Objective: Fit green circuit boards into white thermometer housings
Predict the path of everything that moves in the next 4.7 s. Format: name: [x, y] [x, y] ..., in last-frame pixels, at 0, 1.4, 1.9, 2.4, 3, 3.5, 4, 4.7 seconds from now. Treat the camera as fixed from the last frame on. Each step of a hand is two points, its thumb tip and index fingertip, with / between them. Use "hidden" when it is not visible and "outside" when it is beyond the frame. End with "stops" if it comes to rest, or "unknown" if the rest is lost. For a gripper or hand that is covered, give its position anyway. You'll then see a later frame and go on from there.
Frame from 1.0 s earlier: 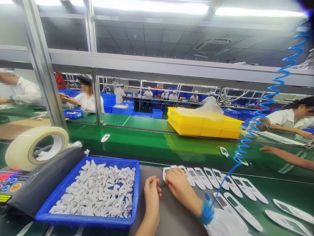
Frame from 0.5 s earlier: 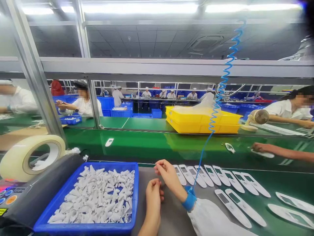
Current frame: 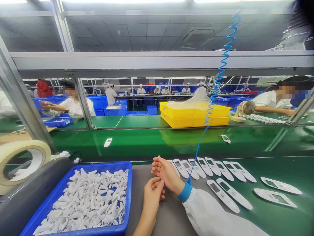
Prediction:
white thermometer housing: [108, 142] hidden [133, 149] [152, 173] [155, 171] stops

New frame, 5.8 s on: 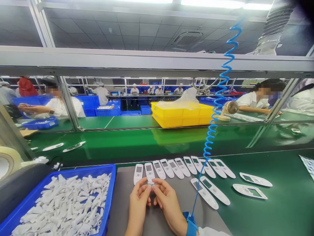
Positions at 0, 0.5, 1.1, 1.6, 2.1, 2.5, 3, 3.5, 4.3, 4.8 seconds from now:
left hand: [152, 185]/[149, 180] [154, 185]/[154, 187] [153, 185]/[154, 193] [152, 184]/[153, 195] [154, 185]/[153, 191] [156, 185]/[156, 195] [155, 185]/[154, 191] [156, 186]/[156, 185] [157, 189]/[158, 187] [154, 186]/[156, 184]
right hand: [153, 184]/[152, 181] [153, 184]/[151, 188] [157, 181]/[154, 189] [153, 185]/[150, 183] [153, 184]/[151, 187] [155, 183]/[156, 194] [155, 184]/[152, 186] [152, 185]/[153, 185] [154, 183]/[153, 189] [153, 185]/[151, 186]

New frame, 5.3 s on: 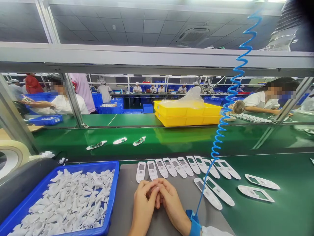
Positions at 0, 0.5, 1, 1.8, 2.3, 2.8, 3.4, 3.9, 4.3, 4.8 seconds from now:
white thermometer housing: [120, 140] [120, 140] [120, 140] [135, 142] [127, 147] [127, 173] [132, 173] stops
left hand: [158, 186]/[161, 183] [152, 181]/[153, 192] [152, 179]/[152, 199] [133, 174]/[135, 187] [124, 176]/[131, 189] unknown
right hand: [156, 182]/[154, 184] [157, 181]/[153, 185] [157, 181]/[153, 187] [134, 154]/[134, 149] [133, 157]/[128, 153] [138, 189]/[131, 188] [152, 188]/[150, 194] [157, 183]/[153, 188] [155, 186]/[155, 192] [160, 182]/[160, 196]

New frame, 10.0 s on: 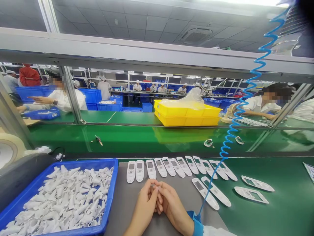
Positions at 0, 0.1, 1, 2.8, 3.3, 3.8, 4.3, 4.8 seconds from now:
green circuit board: [99, 140] [99, 140] [99, 140] [99, 140] [125, 146] [128, 149] [146, 213] [166, 197]
left hand: [161, 185]/[161, 186] [161, 186]/[161, 187] [160, 185]/[161, 188] [144, 183]/[143, 181] [146, 182]/[148, 184] [148, 181]/[149, 185] [160, 193]/[159, 183] [168, 198]/[168, 199]
right hand: [158, 185]/[160, 196] [157, 186]/[159, 196] [158, 185]/[156, 195] [137, 156]/[136, 152] [138, 150]/[139, 147] [140, 147]/[141, 146] [169, 178]/[169, 187] [173, 190]/[168, 184]

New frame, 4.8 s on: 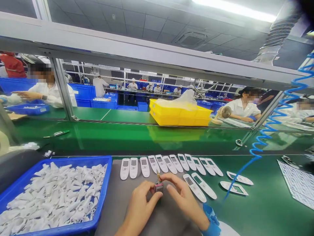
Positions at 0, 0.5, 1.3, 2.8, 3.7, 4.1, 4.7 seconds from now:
green circuit board: [159, 186] [174, 199] [154, 179] [158, 188] hidden [151, 183] hidden
left hand: [160, 192]/[160, 194] [172, 204]/[166, 207] [157, 183]/[154, 181] [161, 190]/[161, 190] [141, 174]/[146, 174] [145, 181]/[154, 178] [144, 178]/[152, 176]
right hand: [165, 185]/[160, 179] [164, 182]/[161, 187] [164, 190]/[159, 185] [162, 193]/[166, 197] [163, 186]/[165, 191] [154, 200]/[153, 204] [160, 185]/[162, 189]

